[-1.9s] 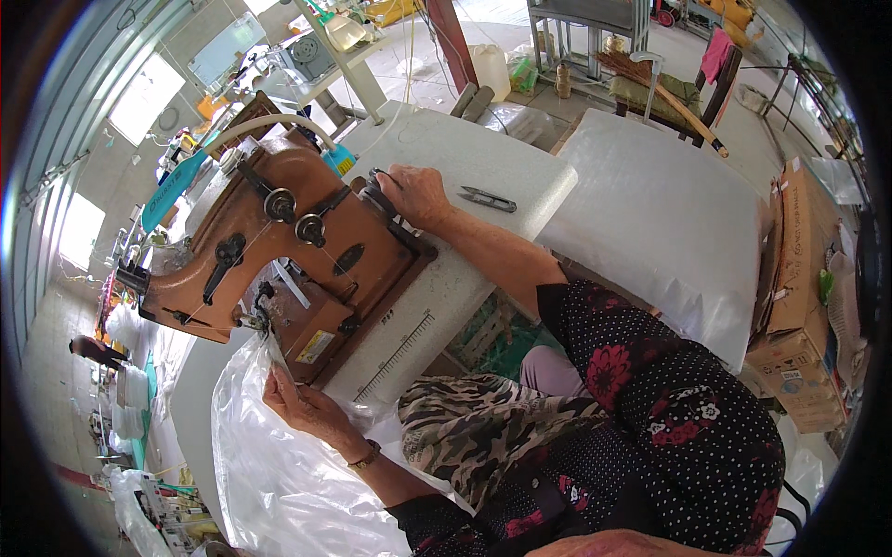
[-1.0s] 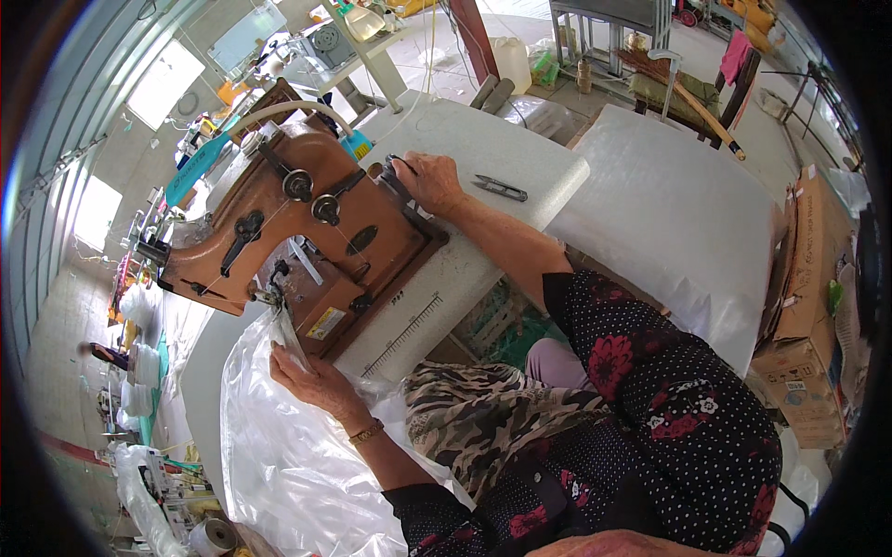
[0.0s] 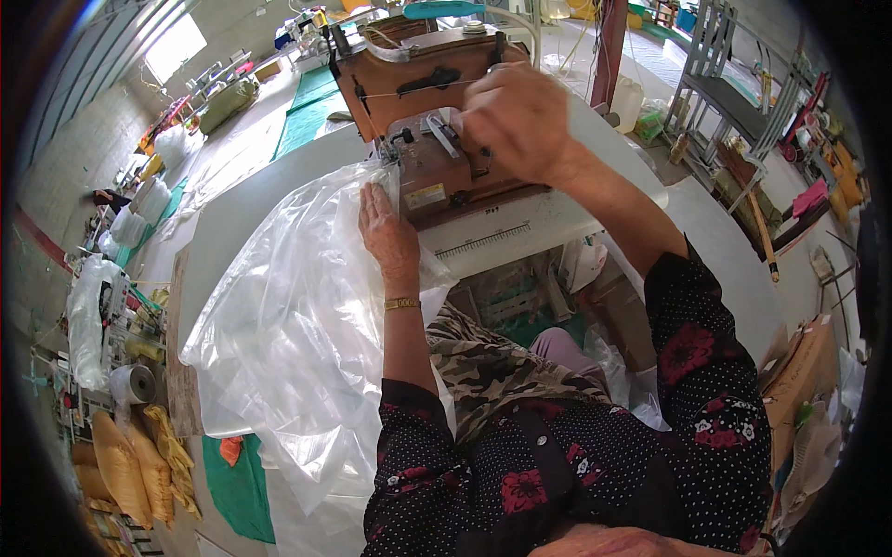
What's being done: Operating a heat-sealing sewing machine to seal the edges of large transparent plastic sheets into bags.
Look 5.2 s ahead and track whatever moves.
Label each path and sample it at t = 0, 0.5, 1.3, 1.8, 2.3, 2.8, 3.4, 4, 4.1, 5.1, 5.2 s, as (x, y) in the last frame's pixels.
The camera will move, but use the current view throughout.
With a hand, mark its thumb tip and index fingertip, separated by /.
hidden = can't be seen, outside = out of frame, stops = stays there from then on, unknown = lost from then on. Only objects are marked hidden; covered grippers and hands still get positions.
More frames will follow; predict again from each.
large transparent plastic sheet: (297, 313) (293, 314) (299, 311) (303, 305) (307, 301) (309, 302) (307, 305) stops
right hand: (464, 108)/(474, 104) (322, 37)/(318, 31) (329, 24)/(334, 22) (337, 73)/(340, 62) (528, 135)/(537, 127) (545, 121)/(552, 118) (542, 137)/(542, 114) (539, 119)/(542, 111) (537, 113)/(543, 111) (537, 110)/(550, 114) (534, 107)/(544, 119)

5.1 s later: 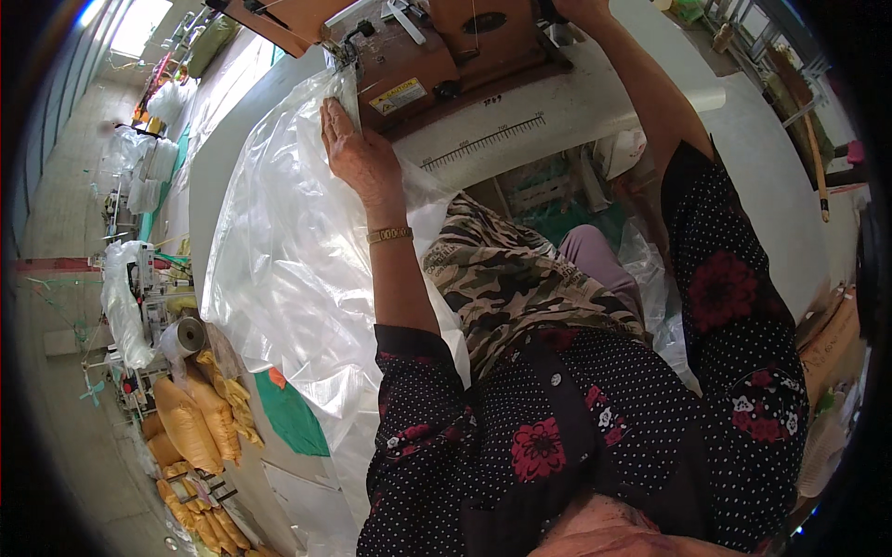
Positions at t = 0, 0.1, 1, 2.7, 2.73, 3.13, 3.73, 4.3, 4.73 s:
large transparent plastic sheet: (295, 251) (295, 255) (290, 243) (294, 236) (293, 237) (287, 253) (288, 265) stops
left hand: (361, 131)/(331, 99) (356, 137)/(326, 106) (352, 135)/(337, 95) (350, 141)/(341, 101) (350, 140)/(341, 101) (351, 139)/(342, 105) (357, 135)/(347, 102) (367, 133)/(354, 97) (369, 128)/(355, 92)
right hand: outside outside outside outside outside outside outside (274, 13)/outside (231, 10)/(229, 0)

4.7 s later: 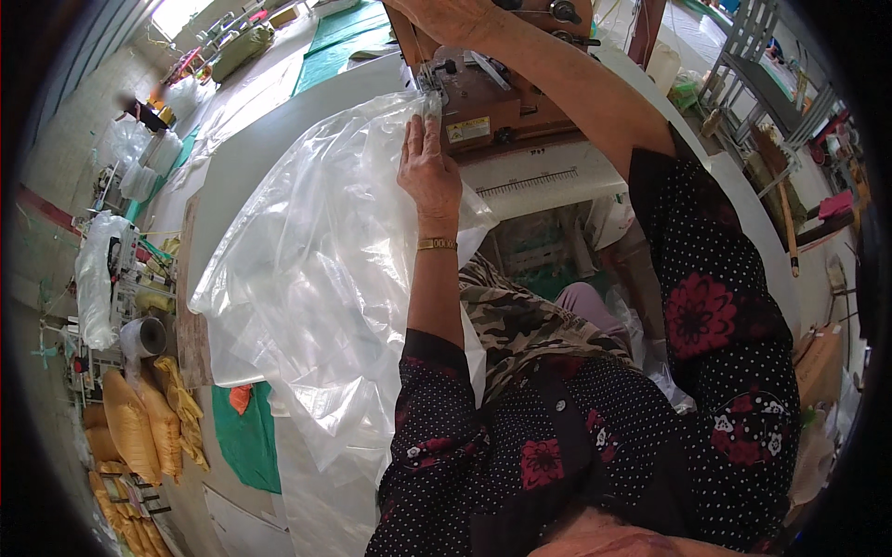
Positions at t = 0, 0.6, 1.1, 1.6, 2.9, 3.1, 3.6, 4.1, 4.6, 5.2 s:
large transparent plastic sheet: (318, 262) (319, 255) (327, 247) (331, 239) (337, 224) (341, 220) (343, 225) (343, 227) (344, 229) (344, 240)
left hand: (433, 150)/(432, 114) (430, 150)/(429, 117) (431, 146)/(428, 124) (432, 146)/(431, 127) (437, 152)/(442, 138) (439, 149)/(443, 137) (439, 146)/(440, 134) (436, 143)/(437, 135) (438, 153)/(433, 142) (447, 180)/(437, 167)
right hand: outside (424, 77)/(423, 63) (446, 124)/(440, 107) (444, 131)/(432, 112) (445, 137)/(434, 120) stops

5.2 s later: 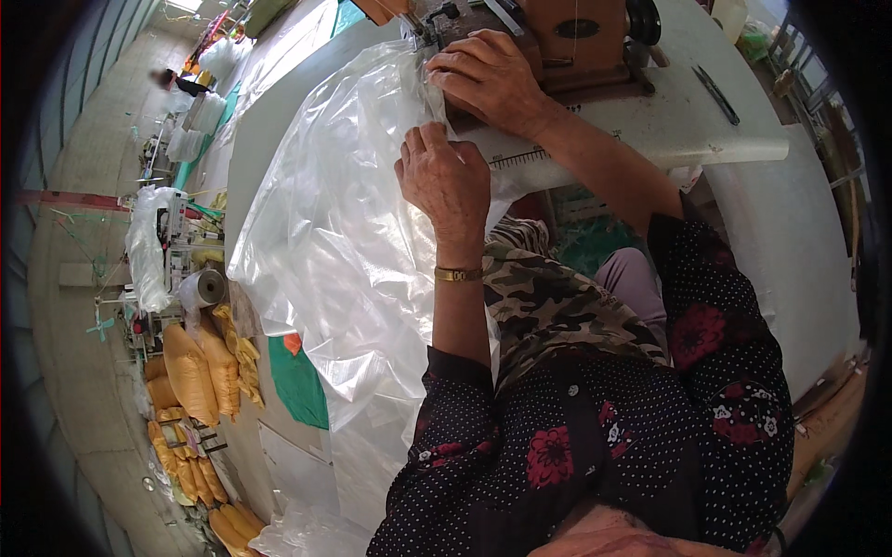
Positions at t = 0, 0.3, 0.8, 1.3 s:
left hand: (456, 144)/(442, 131) (446, 149)/(439, 122) (449, 133)/(448, 111) (451, 134)/(446, 114)

